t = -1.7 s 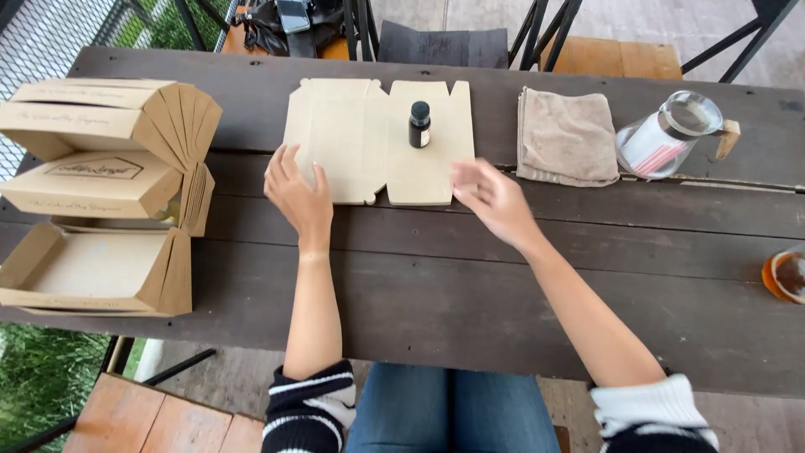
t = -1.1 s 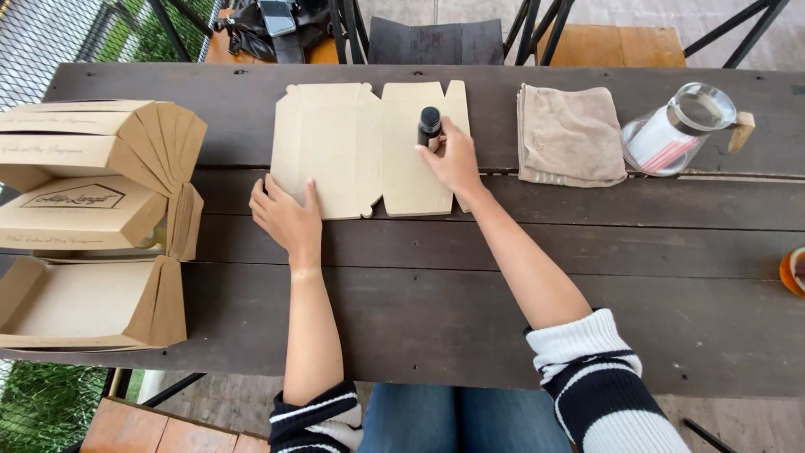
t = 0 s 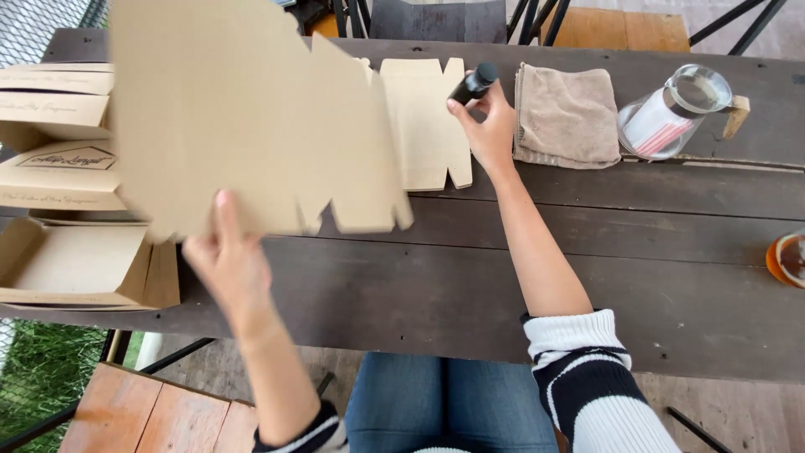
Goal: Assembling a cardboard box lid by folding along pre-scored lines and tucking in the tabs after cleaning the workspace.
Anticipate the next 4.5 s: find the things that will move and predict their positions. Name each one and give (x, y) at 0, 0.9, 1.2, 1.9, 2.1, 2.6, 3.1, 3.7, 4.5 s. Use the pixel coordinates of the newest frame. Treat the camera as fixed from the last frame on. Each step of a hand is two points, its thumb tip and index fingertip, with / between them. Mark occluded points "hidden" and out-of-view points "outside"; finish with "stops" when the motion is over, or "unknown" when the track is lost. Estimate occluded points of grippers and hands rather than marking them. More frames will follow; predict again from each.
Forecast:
flat die-cut cardboard box blank: (252, 123) (376, 205) (442, 280) stops
small black bottle: (473, 84) (416, 110) (399, 117) stops
left hand: (220, 194)/(227, 251) (314, 306)/(307, 288) (354, 352)/(319, 316) (437, 289)/(432, 251) (437, 291)/(431, 253) (437, 288)/(428, 250) (419, 286)/(425, 254) (434, 289)/(423, 251) (436, 304)/(407, 262)
right hand: (451, 102)/(467, 75) (569, 152)/(524, 168) (547, 292)/(567, 243) (440, 302)/(445, 263) (440, 304)/(446, 264) (502, 298)/(528, 253) (428, 305)/(434, 260) (448, 315)/(450, 270) (490, 305)/(499, 261)

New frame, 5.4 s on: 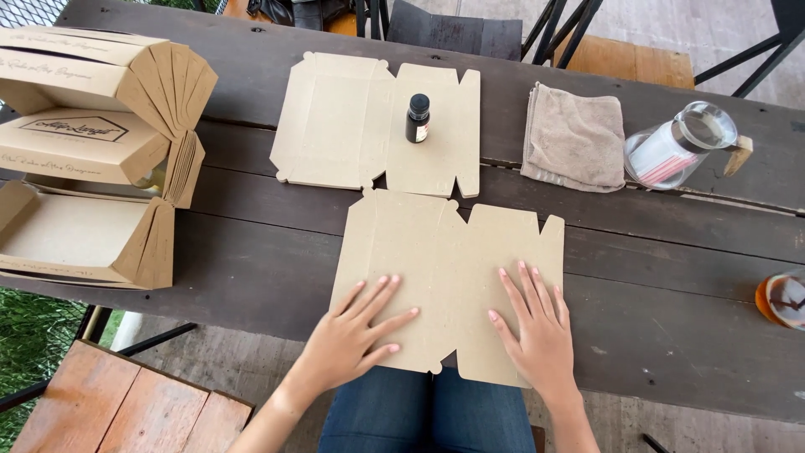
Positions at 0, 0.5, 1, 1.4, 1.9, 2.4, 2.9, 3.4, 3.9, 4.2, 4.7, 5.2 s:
left hand: (403, 348)/(421, 306) (395, 290)/(377, 247) (410, 279)/(391, 239) (413, 284)/(393, 240) (398, 275)/(388, 239) (412, 278)/(385, 235) (400, 273)/(362, 233) (402, 279)/(376, 239) (401, 281)/(372, 238) (399, 277)/(368, 239) (399, 276)/(380, 243) (398, 278)/(386, 245)
right hand: (493, 314)/(502, 272) (490, 316)/(501, 273) (458, 332)/(440, 295) (432, 272)/(418, 230) (408, 312)/(394, 268) (389, 276)/(377, 238) (370, 270)/(358, 226) (359, 296)/(344, 271) (362, 242)/(351, 203) (361, 271)/(349, 229) (392, 295)/(380, 258) (426, 261)/(414, 221)

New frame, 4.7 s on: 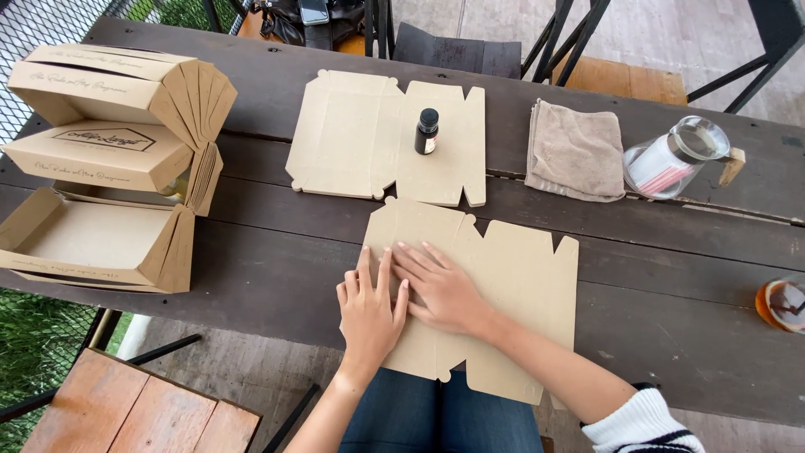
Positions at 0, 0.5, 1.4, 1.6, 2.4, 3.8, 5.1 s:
left hand: (406, 283)/(389, 252) (406, 285)/(394, 254) (405, 285)/(391, 250) (407, 286)/(393, 251) (501, 311)/(485, 266) (500, 315)/(493, 270) (500, 312)/(493, 267)
right hand: (400, 303)/(388, 266) (433, 269)/(421, 231) (466, 327)/(451, 282) (488, 302)/(479, 261) (493, 293)/(492, 250) outside/(672, 411) (551, 385)/(558, 313)

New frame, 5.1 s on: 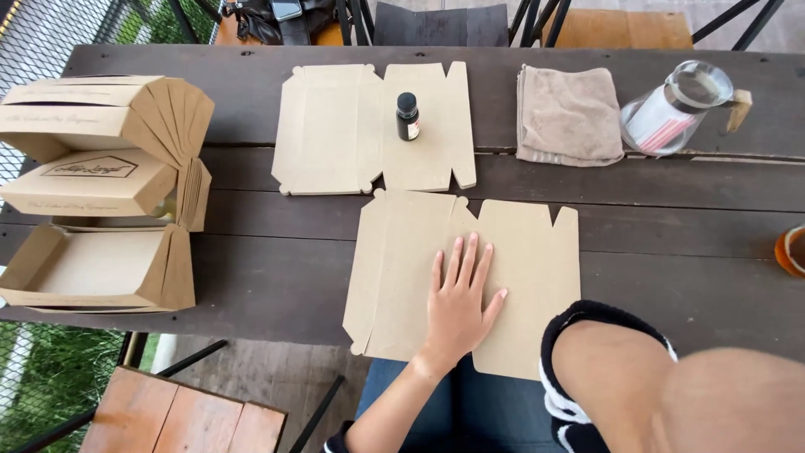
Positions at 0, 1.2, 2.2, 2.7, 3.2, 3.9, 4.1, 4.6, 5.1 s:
flat die-cut cardboard box blank: (463, 282) (464, 282) (461, 282) (457, 282) (453, 274) (263, 201) (256, 186) (261, 169) (299, 168)
beige cloth towel: (569, 116) (569, 116) (569, 116) (569, 116) (569, 116) (572, 141) (582, 194) (622, 279) (496, 260)
left hand: (504, 291)/(492, 247) (500, 286)/(494, 246) (493, 284)/(489, 245) (395, 284)/(375, 254) (347, 292)/(336, 257) (178, 326)/(137, 311) (192, 315)/(163, 314) (214, 291)/(181, 302) (247, 280)/(209, 279)
right hand: (543, 368)/(545, 294) (505, 292)/(514, 250) (509, 343)/(509, 297) (559, 310)/(571, 271) (576, 267)/(590, 213) (529, 165)/(540, 116) (553, 217)/(547, 182) (587, 307)/(606, 248) (466, 282)/(460, 234)

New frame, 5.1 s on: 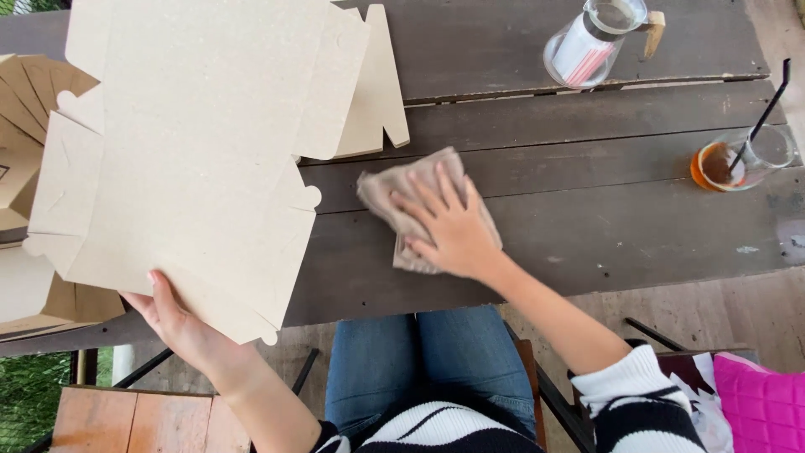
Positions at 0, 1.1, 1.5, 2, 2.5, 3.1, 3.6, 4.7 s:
flat die-cut cardboard box blank: (195, 141) (58, 190) (88, 182) (175, 139) (146, 154) (170, 145) (217, 131) (60, 169)
beige cloth towel: (430, 211) (282, 232) (314, 279) (660, 241) (335, 255) (467, 181) (482, 147) (304, 250)
left hand: (155, 275)/(117, 280) (34, 345)/(10, 364) (66, 333)/(42, 353) (136, 280)/(93, 295) (116, 305)/(74, 316) (129, 290)/(92, 308) (164, 267)/(120, 279) (58, 333)/(36, 357)
right hand: (403, 238)/(391, 190) (215, 258)/(202, 215) (281, 316)/(262, 275) (637, 255)/(656, 225) (290, 287)/(282, 243) (445, 193)/(433, 156) (452, 151)/(458, 113) (276, 283)/(250, 245)

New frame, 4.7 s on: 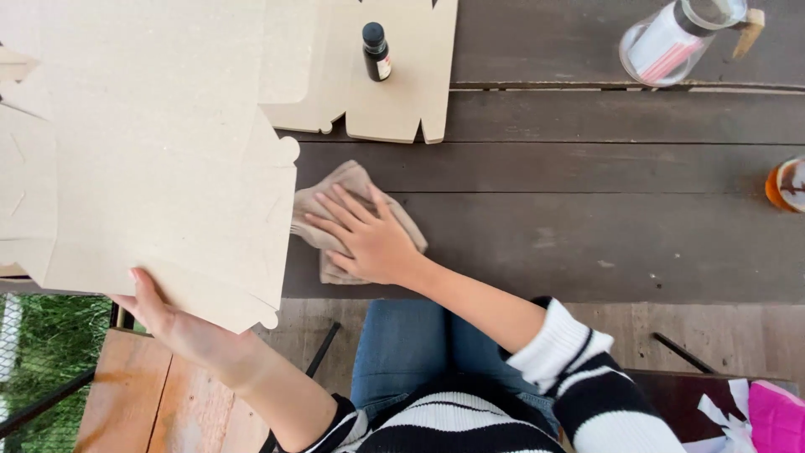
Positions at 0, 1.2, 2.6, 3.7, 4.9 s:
flat die-cut cardboard box blank: (148, 120) (158, 139) (160, 125) (189, 117) (210, 112)
beige cloth towel: (355, 225) (375, 167) (393, 258) (372, 147) (447, 198)
left hand: (140, 273)/(111, 294) (130, 287)/(100, 313) (137, 281)/(103, 303) (151, 277)/(116, 300) (178, 263)/(137, 281)
right hand: (324, 253)/(305, 214) (350, 187)/(326, 156) (381, 292)/(351, 269) (345, 164)/(325, 137) (418, 218)/(409, 176)

